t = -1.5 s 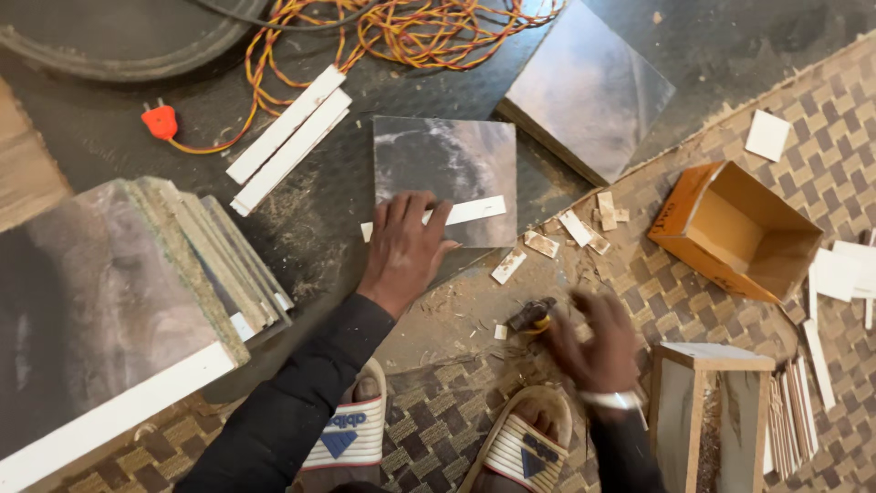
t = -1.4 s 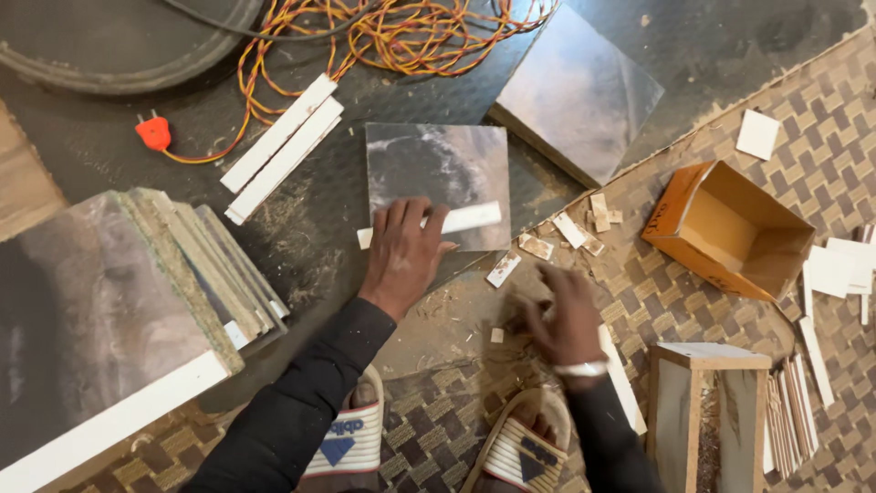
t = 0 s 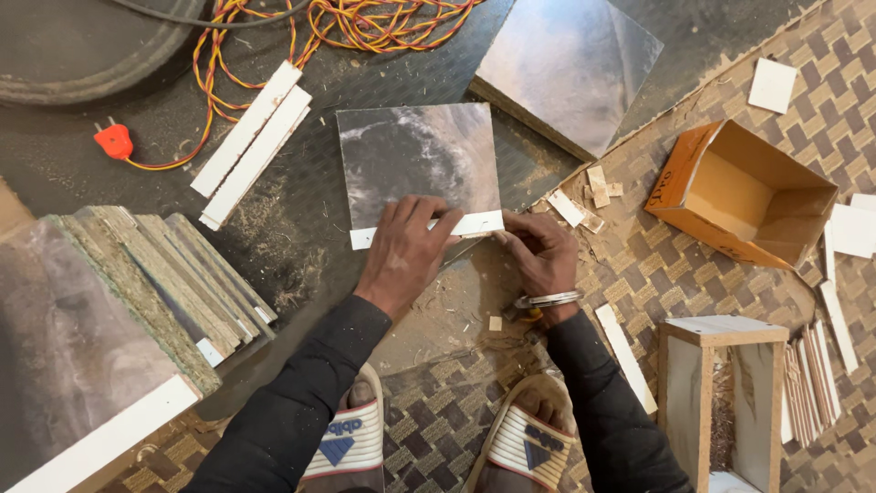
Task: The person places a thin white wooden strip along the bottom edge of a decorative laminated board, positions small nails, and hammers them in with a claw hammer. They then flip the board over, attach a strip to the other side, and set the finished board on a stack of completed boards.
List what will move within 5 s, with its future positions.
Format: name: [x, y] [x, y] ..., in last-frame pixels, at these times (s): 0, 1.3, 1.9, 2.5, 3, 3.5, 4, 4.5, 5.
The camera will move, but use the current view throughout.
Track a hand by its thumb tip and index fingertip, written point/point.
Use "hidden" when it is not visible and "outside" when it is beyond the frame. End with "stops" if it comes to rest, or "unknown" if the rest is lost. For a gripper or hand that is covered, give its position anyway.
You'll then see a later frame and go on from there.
thin white wooden strip: [427, 230] [449, 226] [447, 232] [451, 241] [453, 239] [450, 236] [445, 237] [434, 234] [429, 236]
hammer with wooden handle: [528, 312] [528, 312] [528, 312] [528, 312] [528, 312] [568, 304] [524, 285] [526, 292] [520, 285]
left hand: [452, 241]/[455, 213] [474, 237]/[481, 211] [480, 245]/[478, 217] [482, 248]/[482, 227] [481, 250]/[482, 228] [477, 242]/[477, 223] [475, 239]/[476, 220] [466, 238]/[464, 219] [461, 242]/[461, 222]
right hand: [501, 229]/[505, 211] [517, 236]/[521, 209] [512, 231]/[514, 212] [513, 240]/[517, 225] [554, 347]/[576, 322] [563, 357]/[554, 338] [528, 329]/[533, 324] [534, 334]/[545, 317] [537, 329]/[547, 328]

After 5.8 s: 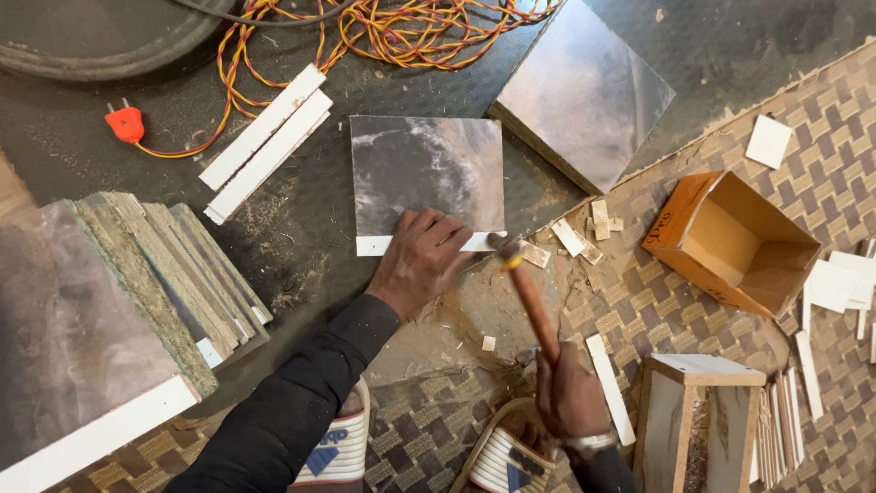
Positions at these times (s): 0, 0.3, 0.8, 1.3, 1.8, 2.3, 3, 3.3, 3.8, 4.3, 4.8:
hammer with wooden handle: [537, 312] [567, 344] [542, 300] [554, 379] [540, 376] stops
small white wood offcut: [568, 237] [568, 237] [568, 237] [568, 237] [568, 237] [552, 261] [395, 283] [384, 271] [387, 262] [390, 258] hidden
left hand: [470, 251]/[472, 227] [467, 251]/[469, 227] [469, 244]/[473, 221] [460, 261]/[463, 218] [384, 266]/[372, 231] [388, 278]/[372, 231] [371, 311]/[363, 282] [357, 293]/[346, 269] [362, 285]/[350, 260] [380, 271]/[369, 244] [385, 268]/[370, 250]
right hand: [544, 360]/[555, 360] [556, 371]/[562, 359] [546, 353]/[553, 337] [560, 415]/[550, 420] [555, 269]/[581, 250] [562, 284]/[563, 275] [414, 293]/[417, 270] [420, 268]/[414, 242] [421, 267]/[420, 243] [421, 273]/[409, 244] [416, 268]/[410, 244]

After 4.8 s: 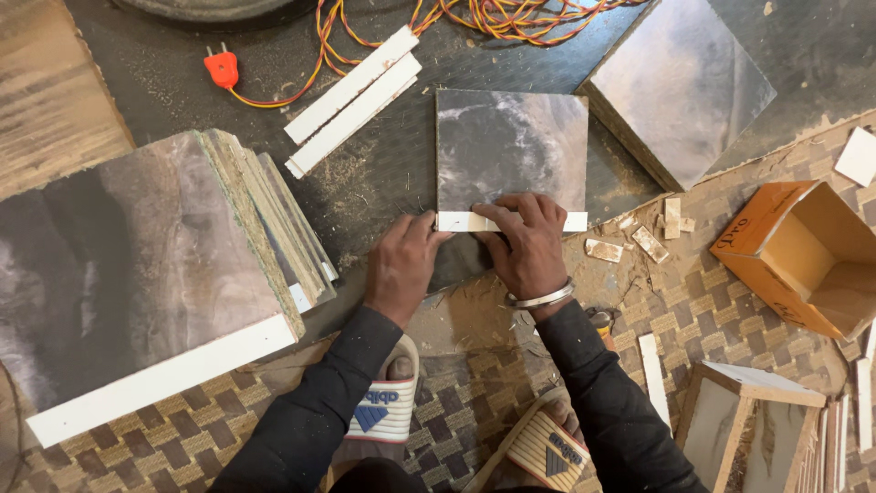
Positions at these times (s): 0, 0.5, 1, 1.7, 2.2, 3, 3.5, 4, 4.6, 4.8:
hammer with wooden handle: [604, 329] [604, 329] [604, 329] [604, 329] [604, 372] [535, 300] [516, 292] [526, 271] [550, 319] [510, 278]
left hand: [446, 231]/[432, 210] [446, 231]/[439, 217] [446, 236]/[438, 226] [444, 222]/[443, 230] [443, 220]/[434, 233] [446, 208]/[436, 219] [445, 212]/[435, 222] [448, 210]/[439, 217] [448, 202]/[437, 211] [429, 199]/[428, 211]
right hand: [480, 234]/[478, 207] [479, 235]/[479, 207] [479, 236]/[480, 207] [493, 262]/[519, 213] [592, 388]/[607, 373] [536, 352]/[539, 357] [542, 341]/[542, 349] [541, 329]/[545, 337] [546, 358]/[544, 353] [524, 320]/[533, 330]

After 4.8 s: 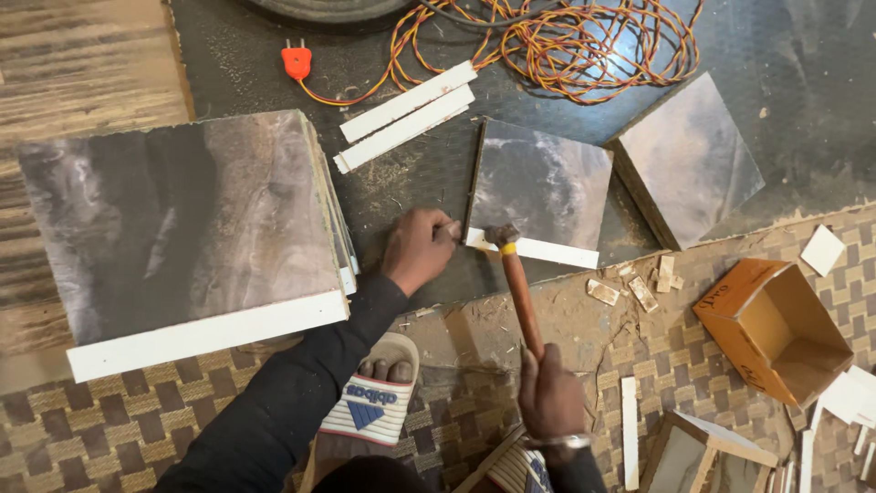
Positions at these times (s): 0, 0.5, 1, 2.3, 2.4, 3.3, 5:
dark marbled laminated board: [539, 192] [539, 192] [565, 204] [596, 218] [599, 213] [602, 213] outside
thin white wooden strip: [532, 249] [532, 249] [572, 238] [609, 212] [611, 209] [613, 209] hidden
hammer with wooden handle: [523, 304] [570, 374] [595, 421] [642, 385] [628, 363] [620, 340] [588, 412]
left hand: [461, 218]/[458, 229] [470, 236]/[484, 215] [500, 240]/[503, 213] [518, 258]/[526, 216] [517, 254]/[528, 212] [514, 246]/[529, 207] outside
right hand: [526, 347]/[530, 359] [558, 416]/[541, 434] [584, 441]/[554, 449] [620, 439]/[606, 435] [609, 417]/[604, 415] [608, 406]/[607, 412] unknown

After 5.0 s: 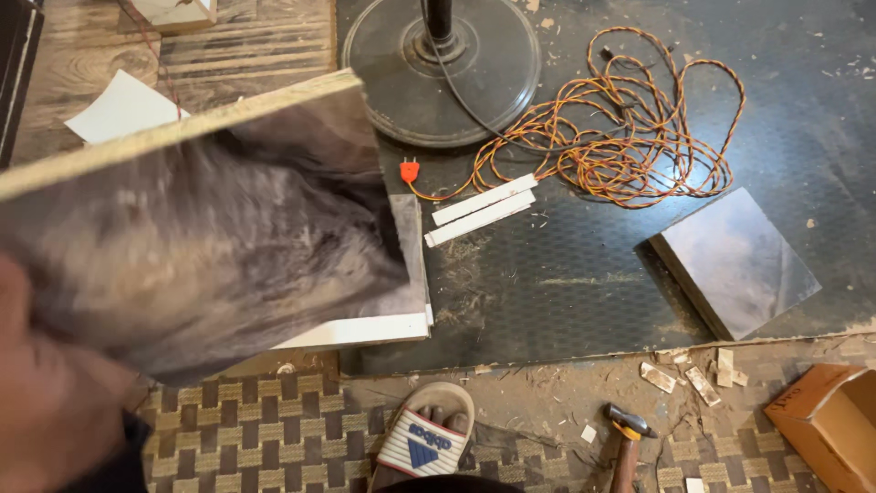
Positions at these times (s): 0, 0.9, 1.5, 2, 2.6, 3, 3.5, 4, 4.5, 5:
dark marbled laminated board: [205, 233] [326, 263] [303, 273] stops
pinkish grey laminated board: [736, 262] [736, 262] [736, 262] [728, 272] [633, 289] [611, 287] [597, 284] stops
thin white wooden strip with red marks: [480, 218] [480, 218] [480, 218] [480, 218] [480, 218] [480, 218] [494, 227] [589, 332] stops
left hand: [84, 249]/[91, 264] [239, 195]/[253, 232] [372, 246]/[365, 224] [571, 356]/[567, 345] [529, 323]/[522, 300] [504, 259]/[481, 221] [483, 236]/[479, 220] [570, 326]/[581, 304] [481, 320]/[478, 291] [483, 296]/[481, 296]

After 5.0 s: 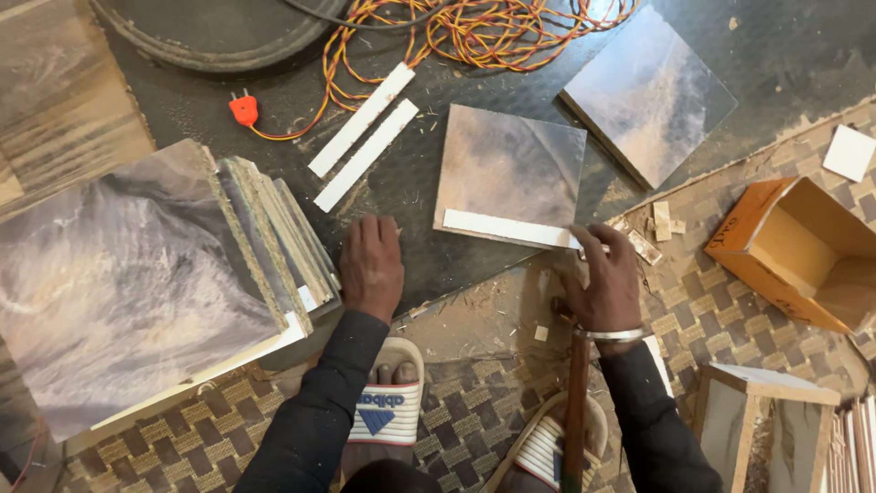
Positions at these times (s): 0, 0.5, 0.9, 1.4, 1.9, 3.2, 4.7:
hammer with wooden handle: [576, 390] [576, 390] [576, 390] [583, 390] [615, 343] [623, 343] [554, 360]
thin white wooden strip with red marks: [515, 229] [508, 209] [508, 203] [505, 205] [504, 208] [505, 207] [505, 216]
left hand: [390, 229]/[387, 230] [434, 248]/[436, 235] [486, 258]/[491, 249] [551, 234]/[553, 232] [552, 234]/[550, 228] [552, 227]/[545, 228] [420, 247]/[409, 234]
right hand: [561, 262]/[577, 230] [572, 239]/[564, 224] [592, 312]/[613, 290] [583, 412]/[571, 406] [592, 380]/[578, 377] [609, 391]/[612, 400] [556, 400]/[555, 399]

